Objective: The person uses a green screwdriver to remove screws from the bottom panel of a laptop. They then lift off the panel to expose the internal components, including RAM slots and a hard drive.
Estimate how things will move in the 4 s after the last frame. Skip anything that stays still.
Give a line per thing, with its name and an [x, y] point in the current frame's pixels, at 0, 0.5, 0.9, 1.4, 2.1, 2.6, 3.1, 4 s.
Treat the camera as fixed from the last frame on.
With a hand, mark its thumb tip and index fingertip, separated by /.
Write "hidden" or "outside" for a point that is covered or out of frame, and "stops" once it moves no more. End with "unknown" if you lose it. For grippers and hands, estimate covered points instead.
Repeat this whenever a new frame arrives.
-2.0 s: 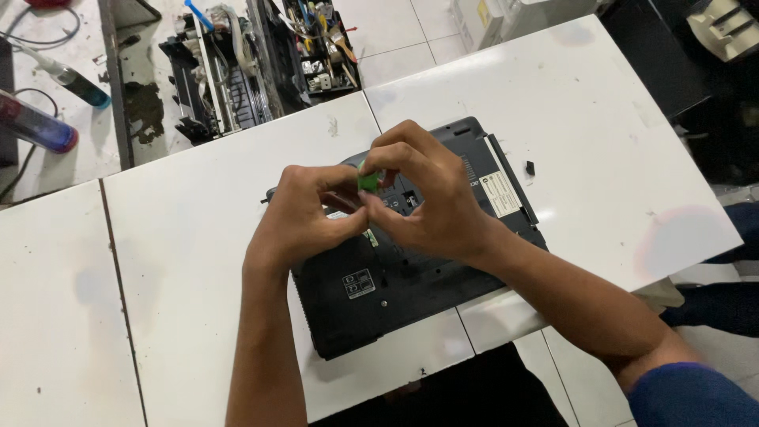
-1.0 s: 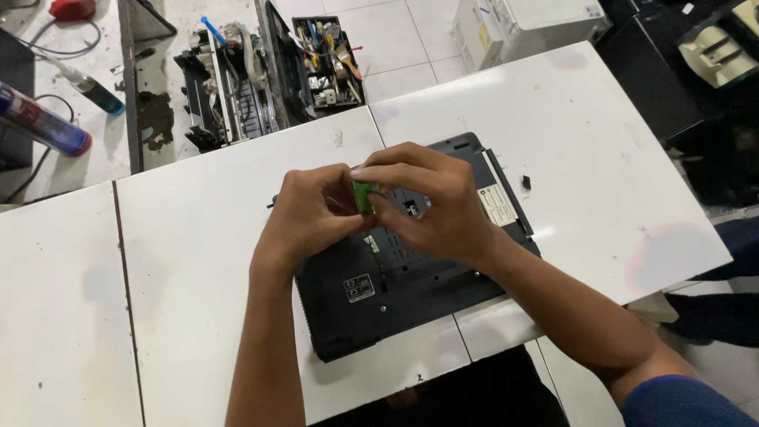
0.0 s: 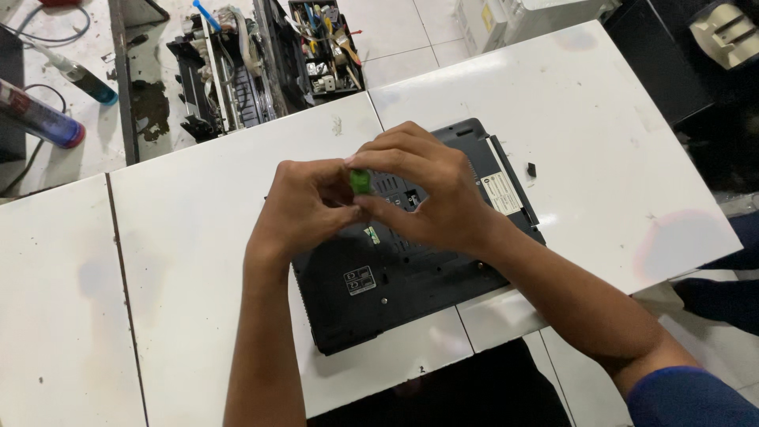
green screwdriver: [359, 183] [364, 187] [366, 180] [381, 212] [374, 212] [373, 212] [374, 227] [381, 221]
left hand: [375, 211]/[366, 190] [380, 203]/[366, 178] [383, 207]/[369, 193] [398, 256]/[394, 230] [383, 249]/[377, 244] [383, 247]/[374, 245] [385, 258]/[375, 248] [393, 249]/[394, 234]
right hand: [360, 198]/[348, 161] [356, 202]/[342, 159] [375, 174]/[355, 153] [379, 215]/[360, 193] [367, 214]/[352, 195] [364, 214]/[352, 197] [366, 232]/[357, 213] [390, 222]/[379, 209]

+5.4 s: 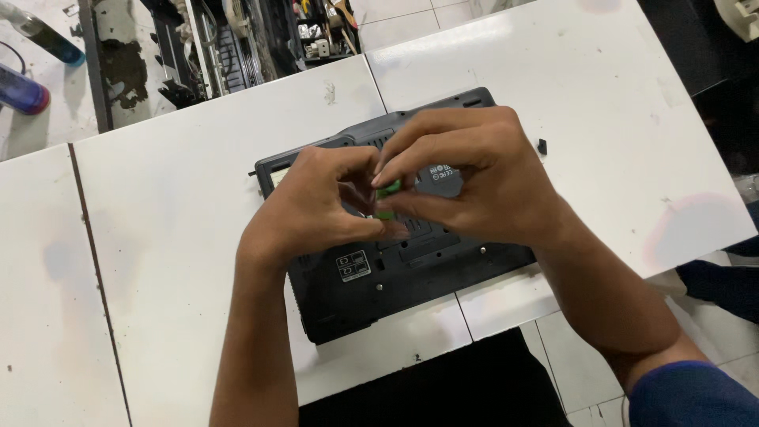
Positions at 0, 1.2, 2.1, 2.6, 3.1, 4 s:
green screwdriver: [385, 199] [381, 201] [380, 203] [381, 196] [377, 195] [370, 185]
left hand: [407, 235]/[388, 202] [401, 233]/[393, 200] [412, 252]/[415, 203] [397, 225]/[405, 203] [392, 233]/[395, 213] [408, 241]/[384, 200]
right hand: [375, 206]/[376, 181] [374, 211]/[384, 190] [378, 200]/[378, 172] [385, 202]/[370, 171] [380, 202]/[358, 172] [367, 205]/[365, 149]

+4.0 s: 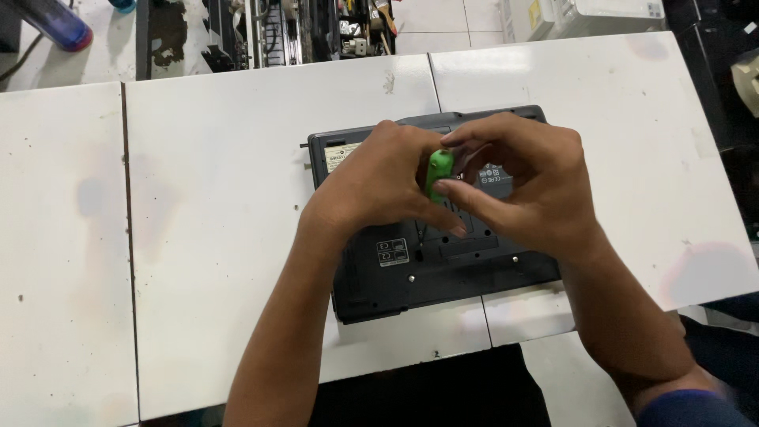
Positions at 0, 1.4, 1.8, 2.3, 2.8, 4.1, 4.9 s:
green screwdriver: [438, 176] [377, 133] [374, 130] [386, 148] [381, 147] [378, 145] [418, 144]
vented laptop cover panel: [444, 190] [444, 190] [444, 190] [437, 181] [437, 180] [473, 175] [486, 162]
left hand: [460, 236]/[443, 193] [414, 158]/[392, 160] [399, 156]/[387, 159] [386, 162]/[382, 157] [378, 158]/[379, 154] [385, 161]/[385, 151] [436, 154]/[436, 148]
right hand: [434, 193]/[448, 138] [426, 242]/[414, 221] [420, 237]/[413, 217] [415, 232]/[401, 227] [410, 224]/[405, 225] [504, 179]/[514, 117] [516, 165]/[520, 139]

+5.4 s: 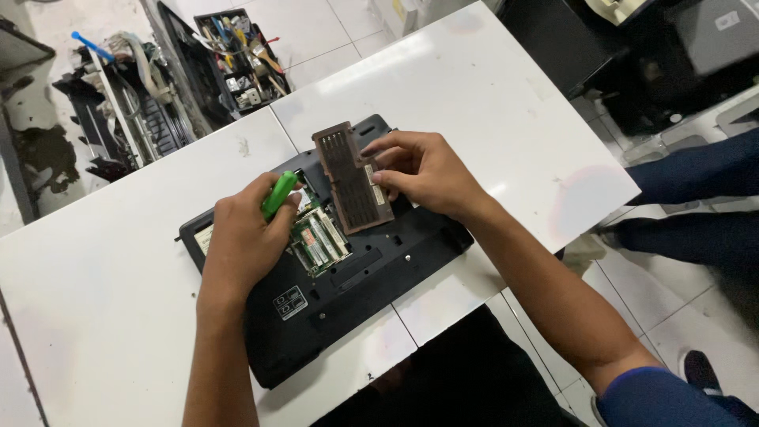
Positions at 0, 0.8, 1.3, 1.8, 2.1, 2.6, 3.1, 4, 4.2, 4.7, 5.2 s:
green screwdriver: [277, 195] [270, 195] [275, 195] [259, 185] [228, 176] [211, 169] [267, 119] [294, 136] [292, 144] [305, 132] [312, 123]
vented laptop cover panel: [352, 178] [406, 134] [441, 137] [430, 149] stops
left hand: [296, 197]/[297, 190] [289, 198]/[290, 192] [295, 197]/[295, 191] [281, 181]/[282, 181] [238, 163]/[250, 139] [227, 168]/[216, 115] [236, 171]/[230, 139] [231, 175]/[234, 159] [230, 178]/[234, 165] [227, 191]/[241, 169] [233, 193]/[249, 172]
right hand: [372, 179]/[362, 147] [428, 131]/[419, 105] [466, 134]/[459, 110] [453, 139]/[450, 122] [321, 183]/[314, 157] [231, 195]/[217, 166] [274, 151]/[247, 74] [295, 168]/[285, 100] [290, 174]/[285, 111] [304, 164]/[299, 91] [307, 153]/[314, 81]

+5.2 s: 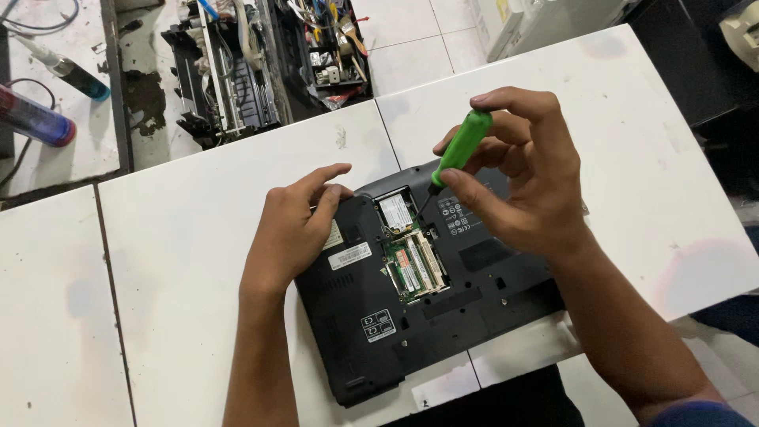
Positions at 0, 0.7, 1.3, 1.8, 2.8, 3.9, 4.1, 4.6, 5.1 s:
green screwdriver: [460, 149] [424, 135] [492, 90] [482, 98] [499, 105] [492, 116] [496, 124] [496, 122] [496, 117]
left hand: [334, 189]/[351, 169] [307, 164]/[330, 154] [357, 178]/[365, 169] [359, 183]/[367, 176] [360, 190]/[362, 170] [477, 143]/[486, 108] [477, 142]/[490, 109] [412, 219]/[396, 177] [400, 196]/[393, 168]
right hand: [442, 178]/[480, 108] [418, 162]/[436, 94] [480, 111]/[510, 51] [473, 120]/[495, 61] [493, 130]/[501, 76] [476, 128]/[495, 101] [490, 110]/[502, 99] [496, 108]/[501, 92] [486, 109]/[500, 87]

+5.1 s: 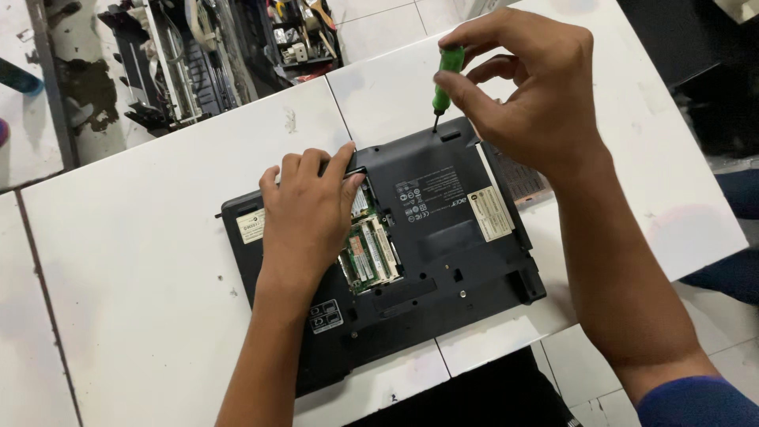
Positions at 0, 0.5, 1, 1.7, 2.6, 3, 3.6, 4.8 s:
green screwdriver: [446, 81] [440, 85] [451, 76] [474, 60] [450, 81] [453, 81] stops
left hand: [358, 178]/[350, 147] [357, 178]/[348, 144] [432, 108]/[440, 74] [404, 134]/[415, 122] [300, 169]/[304, 151] [303, 167]/[307, 150] [299, 166]/[307, 150] [297, 165]/[306, 148]
right hand: [434, 72]/[446, 45] [432, 81]/[442, 45] [438, 65]/[454, 38] [465, 58]/[470, 29] [434, 88]/[458, 33] [425, 85]/[455, 56] [440, 55]/[453, 37] [444, 59]/[463, 38]

